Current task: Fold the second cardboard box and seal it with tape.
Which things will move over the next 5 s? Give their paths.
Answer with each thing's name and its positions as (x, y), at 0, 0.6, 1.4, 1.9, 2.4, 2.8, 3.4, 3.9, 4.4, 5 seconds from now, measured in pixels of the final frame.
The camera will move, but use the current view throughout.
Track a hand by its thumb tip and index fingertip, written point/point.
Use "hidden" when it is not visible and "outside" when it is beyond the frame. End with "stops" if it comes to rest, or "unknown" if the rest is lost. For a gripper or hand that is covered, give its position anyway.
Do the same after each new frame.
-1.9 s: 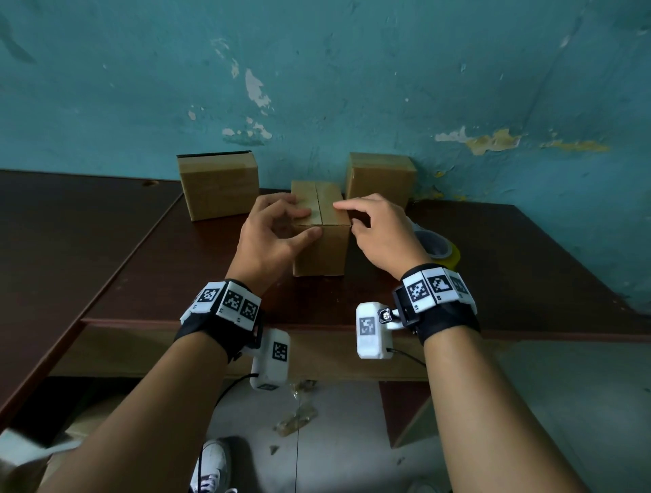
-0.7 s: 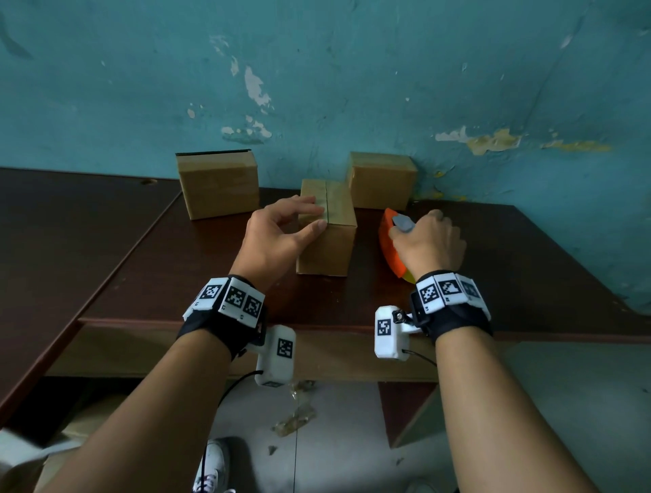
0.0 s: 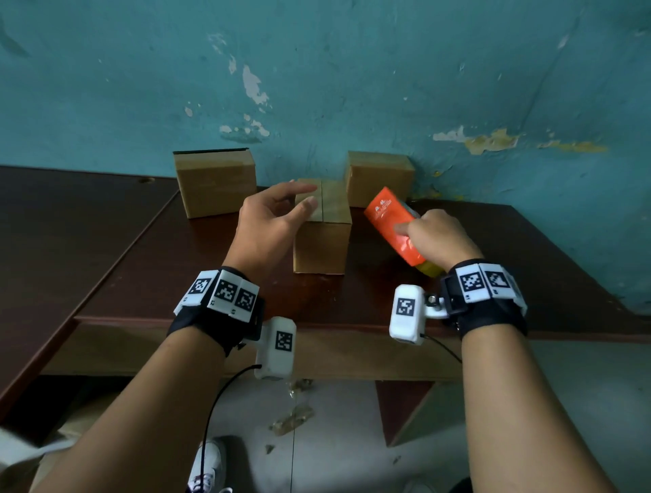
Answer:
orange tape dispenser with tape roll: (410, 234) (374, 192) (368, 205) (368, 206) (369, 204) (371, 205) (377, 208) (377, 205) (401, 207) (417, 219)
left hand: (311, 197)/(315, 187) (288, 172)/(296, 159) (301, 186)/(298, 157) (303, 188)/(295, 156) (304, 184)/(288, 154) (304, 187)/(280, 153) (291, 190)/(260, 165) (284, 190)/(252, 167) (262, 195)/(228, 172) (270, 196)/(225, 183)
right hand: (396, 224)/(410, 234) (362, 183)/(387, 198) (351, 199)/(378, 204) (352, 201)/(378, 203) (354, 199)/(380, 204) (353, 200)/(384, 204) (360, 202)/(389, 209) (360, 200)/(387, 204) (385, 202)/(410, 207) (402, 186)/(413, 211)

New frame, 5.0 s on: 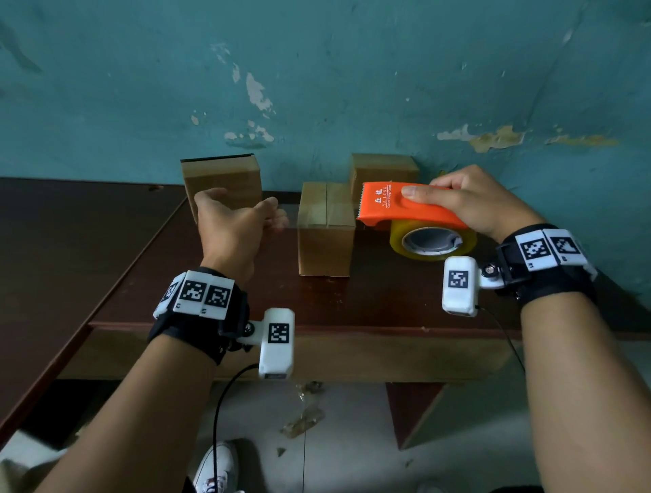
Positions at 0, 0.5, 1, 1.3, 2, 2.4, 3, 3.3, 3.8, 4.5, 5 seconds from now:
small brown cardboard box: (327, 230) (327, 230) (327, 230) (308, 230) stops
orange tape dispenser with tape roll: (420, 220) (418, 231) (407, 243) (382, 248) (385, 248) (386, 248) (390, 249) (395, 251) (412, 255) (388, 258) (386, 263)
left hand: (275, 201)/(231, 189) (277, 209)/(236, 196) (307, 196)/(240, 201) (292, 203)/(232, 206) (290, 211)/(285, 188) (305, 221)/(308, 220) (326, 255)/(305, 226) (326, 254)/(304, 227) (325, 252)/(304, 225) (321, 247)/(304, 226) (315, 250)/(304, 227)
right hand: (405, 187)/(417, 212) (400, 199)/(408, 223) (393, 210)/(399, 237) (367, 213)/(376, 244) (371, 214)/(377, 244) (372, 215)/(377, 243) (379, 216)/(385, 245) (383, 219)/(387, 246) (394, 224)/(399, 245) (357, 227)/(385, 250) (353, 229)/(379, 247)

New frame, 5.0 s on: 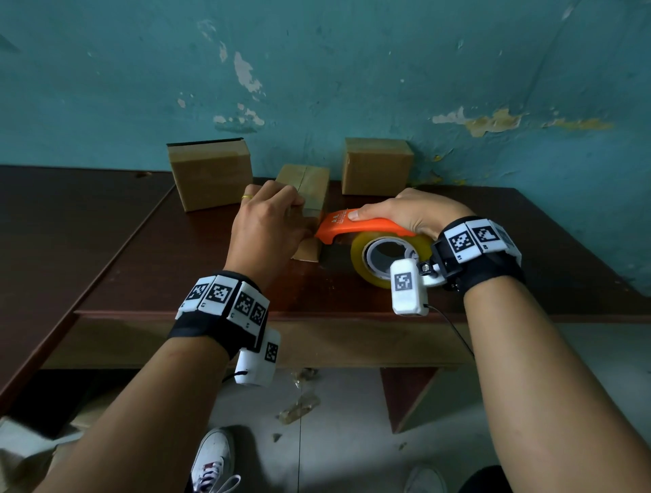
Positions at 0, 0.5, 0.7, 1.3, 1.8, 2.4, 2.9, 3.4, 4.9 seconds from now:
orange tape dispenser with tape roll: (378, 247) (379, 253) (388, 248) (408, 217) (403, 229) (417, 228) stops
left hand: (306, 235)/(296, 212) (301, 235)/(296, 207) (296, 226)/(295, 204) (296, 205)/(299, 174) (279, 190)/(283, 169) (263, 179)/(268, 178) (263, 188)/(268, 191) (258, 182)/(269, 201) (287, 221)/(283, 191)
right hand: (345, 213)/(372, 232) (342, 226)/(375, 236) (353, 219)/(385, 235) (387, 208)/(413, 212) (377, 229)/(411, 217) (322, 177)/(324, 186) (328, 179)/(326, 185) (329, 195)/(324, 220) (325, 220)/(324, 190)

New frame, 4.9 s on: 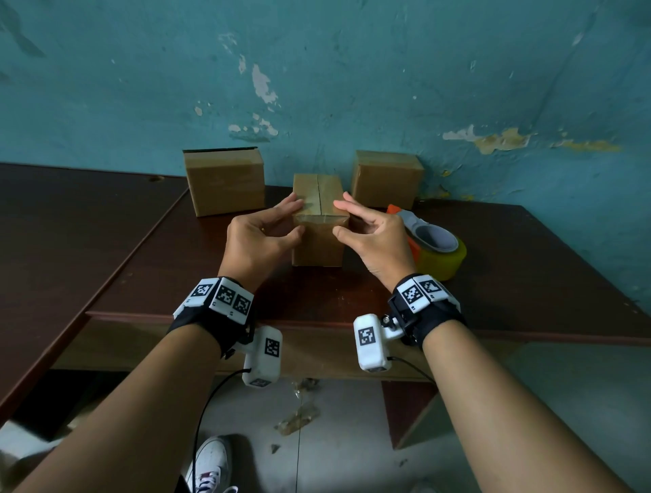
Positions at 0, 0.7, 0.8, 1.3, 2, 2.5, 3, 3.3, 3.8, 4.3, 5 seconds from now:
left hand: (300, 231)/(297, 201) (297, 233)/(297, 203) (297, 230)/(298, 202) (300, 221)/(298, 203) (302, 224)/(299, 202) (300, 242)/(299, 204) (312, 204)/(301, 202) (308, 220)/(297, 203) (303, 226)/(298, 202) (316, 219)/(298, 201) (311, 220)/(297, 203)
right hand: (337, 230)/(337, 201) (345, 230)/(338, 201) (346, 228)/(338, 201) (342, 221)/(338, 201) (339, 229)/(338, 202) (343, 243)/(337, 204) (339, 211)/(336, 203) (336, 224)/(337, 203) stops

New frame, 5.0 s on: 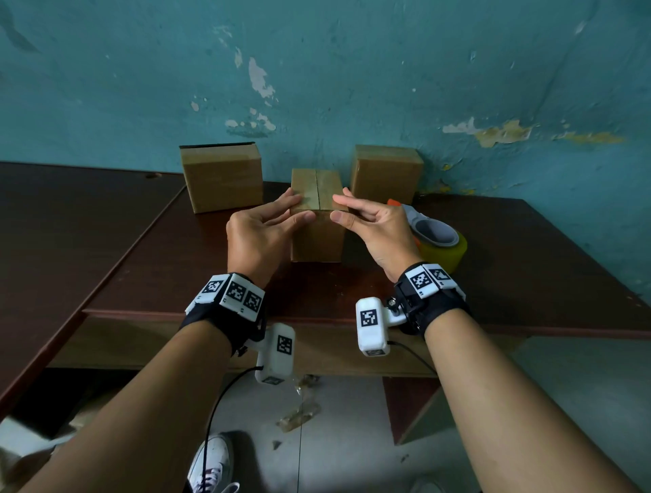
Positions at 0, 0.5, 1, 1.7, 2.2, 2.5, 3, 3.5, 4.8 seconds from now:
small brown cardboard box: (317, 215) (317, 216) (317, 215) (317, 219) (313, 222) (318, 222) (318, 216) (316, 212) (319, 173)
left hand: (309, 215)/(295, 198) (308, 211)/(295, 199) (304, 210)/(295, 197) (319, 210)/(324, 207) (257, 197)/(261, 180) (271, 201)/(273, 187) (278, 208)/(273, 183) (276, 205)/(270, 180) (286, 161)/(283, 150)
right hand: (333, 218)/(335, 197) (335, 216)/(335, 198) (333, 213)/(334, 197) (349, 189)/(346, 193) (348, 192)/(343, 189) (354, 199)/(352, 184) (357, 211)/(355, 186) (356, 207)/(352, 180) (351, 166)/(349, 152)

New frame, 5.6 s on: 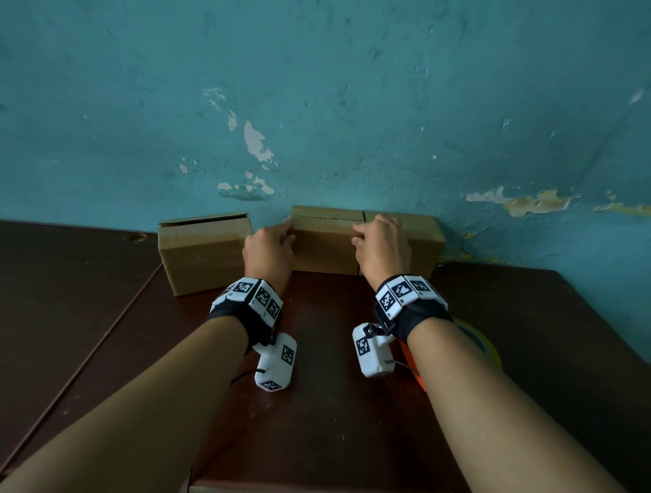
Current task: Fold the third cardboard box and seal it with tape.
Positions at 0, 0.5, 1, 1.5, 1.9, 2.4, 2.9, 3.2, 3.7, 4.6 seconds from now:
small brown cardboard box: (207, 254) (207, 254) (207, 254) (205, 253) (216, 259) (291, 311) (339, 365) (343, 375) stops
orange tape dispenser with tape roll: (458, 355) (458, 355) (458, 355) (458, 355) (458, 355) (458, 355) (458, 355) (458, 355) (434, 337) (443, 273)
left hand: (288, 235)/(291, 217) (268, 239)/(266, 203) (181, 230)/(168, 195) (161, 237)/(149, 211) (162, 242)/(169, 224) (235, 285)/(241, 265) (291, 327)/(296, 315) (304, 338)/(299, 336) (311, 334)/(301, 343) (307, 336)/(300, 344)
right hand: (360, 238)/(359, 224) (340, 223)/(343, 209) (251, 218)/(260, 196) (229, 234)/(239, 207) (252, 230)/(251, 213) (336, 275)/(329, 261) (399, 340)/(390, 324) (402, 356)/(397, 343) (423, 337)/(445, 332) (444, 226)/(476, 276)

